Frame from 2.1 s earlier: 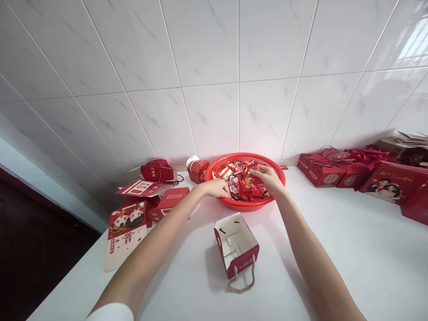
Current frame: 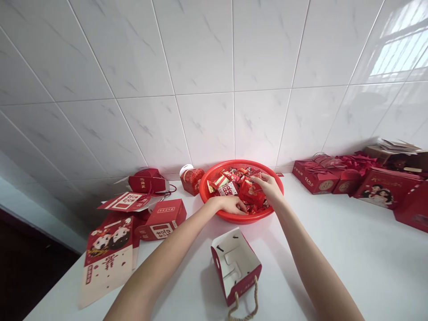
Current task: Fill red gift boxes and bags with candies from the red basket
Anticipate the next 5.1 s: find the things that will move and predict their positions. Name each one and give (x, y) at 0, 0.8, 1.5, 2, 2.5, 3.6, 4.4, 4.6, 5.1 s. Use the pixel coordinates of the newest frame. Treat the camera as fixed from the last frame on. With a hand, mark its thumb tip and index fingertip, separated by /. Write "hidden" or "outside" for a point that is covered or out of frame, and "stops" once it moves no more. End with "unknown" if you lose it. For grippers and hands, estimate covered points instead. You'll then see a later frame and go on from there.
bunch of red candy packets: (252, 190) (261, 186) (267, 181) stops
left hand: (242, 216)/(247, 218) (232, 191)/(244, 186) (246, 207)/(256, 212) (242, 195)/(249, 190) (247, 204)/(249, 203) (245, 197)/(248, 201) (256, 209)/(260, 209) (256, 214)/(262, 214) (249, 211)/(256, 213)
right hand: (249, 176)/(254, 182) (257, 171)/(258, 175) (263, 169)/(264, 174) stops

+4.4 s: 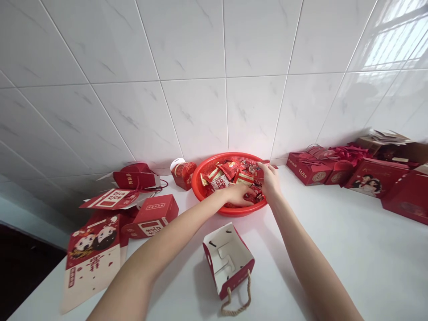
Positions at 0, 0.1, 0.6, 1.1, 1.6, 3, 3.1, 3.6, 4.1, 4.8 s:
bunch of red candy packets: (261, 173) (260, 173) (258, 173) (261, 171) (254, 174) (255, 174) (254, 174) (260, 166) (263, 161) (234, 207)
left hand: (250, 202)/(253, 202) (250, 207)/(256, 207) (243, 205)/(249, 206) (243, 183)/(250, 182) (240, 172)/(245, 166) (228, 196)/(237, 198) (232, 191)/(237, 189) (233, 196)/(240, 196) (235, 201)/(242, 203) (220, 243)/(220, 247)
right hand: (257, 163)/(259, 167) (257, 163)/(259, 168) (256, 162)/(258, 166) (258, 162)/(259, 166) (251, 163)/(252, 166) (248, 165)/(250, 167) (248, 165)/(250, 168) (253, 158)/(254, 161) (256, 156)/(256, 161) (225, 225)/(244, 226)

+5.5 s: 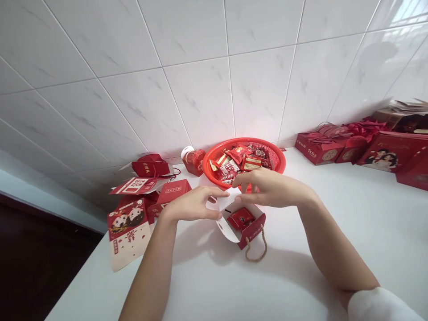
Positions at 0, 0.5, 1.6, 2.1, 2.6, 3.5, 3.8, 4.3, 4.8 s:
handful of small red wrapped candies: hidden hidden (243, 178) (242, 178) (242, 174) (249, 160) stops
left hand: (222, 216)/(232, 195) (232, 198)/(237, 185) (235, 188)/(241, 187) (234, 189)/(239, 190) (236, 186)/(239, 184) (234, 170)/(233, 164) (236, 171)/(235, 164) (231, 171)/(239, 166) (233, 190)/(237, 189)
right hand: (237, 199)/(235, 198) (245, 174)/(245, 174) (247, 188)/(245, 188) (246, 187)/(239, 190) (243, 179)/(240, 178) (244, 158)/(246, 160) (246, 160)/(247, 160) (246, 155)/(246, 155) (244, 156)/(247, 156)

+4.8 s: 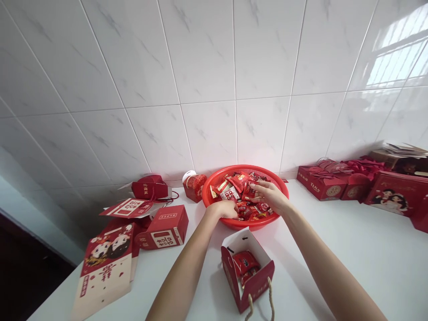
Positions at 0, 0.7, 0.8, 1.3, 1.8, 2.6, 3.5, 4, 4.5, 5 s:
handful of small red wrapped candies: (253, 189) (253, 191) (253, 190) (253, 191) (254, 191) (254, 191) (261, 186) (266, 182) stops
left hand: (234, 222)/(237, 222) (238, 218)/(242, 219) (240, 218)/(243, 219) (250, 223)/(252, 215) (250, 219)/(252, 213) (243, 212)/(248, 208) (233, 204)/(242, 196) (233, 203)/(241, 204) (247, 195)/(246, 189) (250, 205)/(244, 203)
right hand: (247, 185)/(249, 185) (248, 186)/(247, 186) (247, 186)/(247, 187) (246, 186)/(246, 187) (247, 187)/(248, 188) (247, 188)/(247, 188) (255, 180)/(258, 184) (263, 173)/(266, 181) (261, 174)/(264, 181) (259, 175)/(262, 182)

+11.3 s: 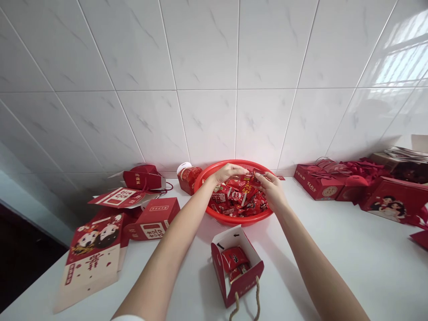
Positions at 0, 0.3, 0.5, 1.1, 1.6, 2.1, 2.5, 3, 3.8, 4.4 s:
left hand: (248, 172)/(249, 175) (230, 174)/(230, 177) (229, 183)/(229, 182) (233, 186)/(232, 182) (235, 188)/(232, 185) (236, 194)/(239, 185) (234, 195)/(242, 188) (236, 193)/(241, 192) (239, 170)/(238, 174) (242, 175)/(241, 176)

